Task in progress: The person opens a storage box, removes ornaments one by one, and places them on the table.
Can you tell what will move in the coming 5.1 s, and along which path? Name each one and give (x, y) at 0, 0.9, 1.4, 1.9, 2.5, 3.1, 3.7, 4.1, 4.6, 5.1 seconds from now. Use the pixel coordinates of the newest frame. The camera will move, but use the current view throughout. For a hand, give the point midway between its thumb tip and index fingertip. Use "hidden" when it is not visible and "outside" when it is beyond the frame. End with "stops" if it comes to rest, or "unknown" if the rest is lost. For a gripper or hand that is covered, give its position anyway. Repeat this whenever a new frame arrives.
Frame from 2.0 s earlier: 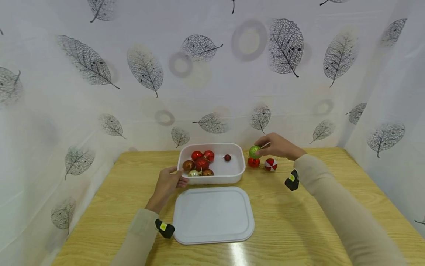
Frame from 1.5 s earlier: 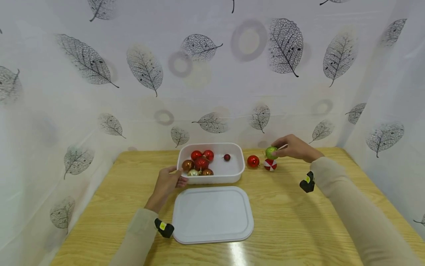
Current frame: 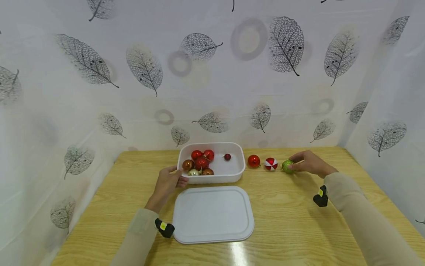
shiny copper ornament: (208, 172) (208, 172) (208, 172) (208, 172) (208, 172) (208, 172) (207, 172) (206, 172) (208, 171) (216, 167)
right hand: (289, 163) (290, 157) (276, 147) (254, 147) (228, 155) (216, 166) (209, 173) (207, 173) (209, 172) (215, 167)

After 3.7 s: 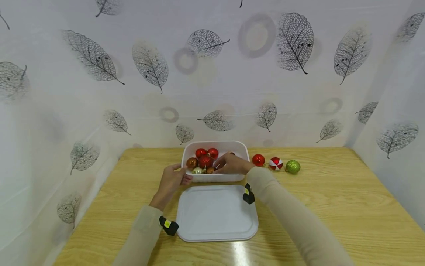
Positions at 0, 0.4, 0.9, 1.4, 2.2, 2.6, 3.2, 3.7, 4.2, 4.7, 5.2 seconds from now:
shiny copper ornament: (211, 171) (211, 171) (213, 170) (220, 165) (233, 155) (246, 150) (272, 148) (294, 151) (307, 159) (310, 169) (310, 171)
right hand: (213, 171) (211, 172) (213, 170) (219, 166) (233, 153) (246, 150) (273, 147) (296, 150) (309, 158) (311, 168) (312, 169)

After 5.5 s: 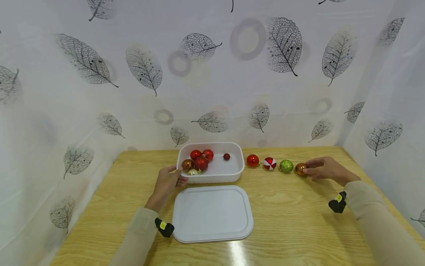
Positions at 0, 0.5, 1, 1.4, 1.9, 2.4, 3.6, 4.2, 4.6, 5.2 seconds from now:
right hand: (305, 167) (308, 159) (298, 149) (276, 146) (248, 149) (229, 154) (222, 156) (219, 158) stops

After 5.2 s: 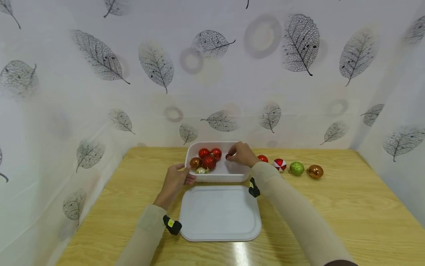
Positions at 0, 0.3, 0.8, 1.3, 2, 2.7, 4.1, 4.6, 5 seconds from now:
small dark red ornament: (228, 157) (233, 154) (241, 148) (260, 150) (266, 166) (266, 177) stops
right hand: (228, 158) (231, 155) (241, 150) (259, 151) (266, 167) (266, 178) (256, 160) (234, 158) (221, 163)

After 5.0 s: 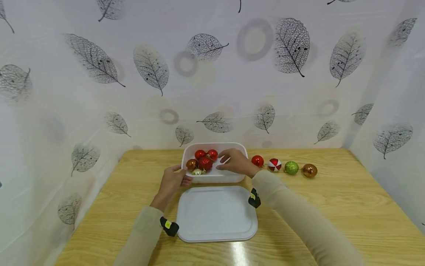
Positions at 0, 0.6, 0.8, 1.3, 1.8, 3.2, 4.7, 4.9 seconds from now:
large red ornament: (206, 163) (205, 163) (205, 163) (205, 161) (206, 160) (225, 152) (270, 159) (273, 162)
shiny red ornament: (212, 155) (212, 155) (212, 155) (212, 155) (213, 153) (231, 161) stops
right hand: (217, 163) (208, 165) (207, 163) (204, 162) (204, 160) (224, 150) (271, 157) (274, 160)

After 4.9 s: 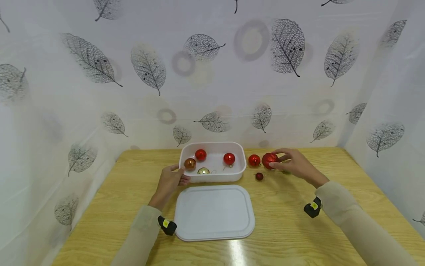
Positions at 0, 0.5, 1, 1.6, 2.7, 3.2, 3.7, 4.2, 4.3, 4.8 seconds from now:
large red ornament: (270, 161) (274, 169) (275, 175) stops
right hand: (271, 159) (275, 167) (276, 174) (276, 175) (270, 157) (245, 152) (232, 152) (227, 154) (226, 154) (222, 158)

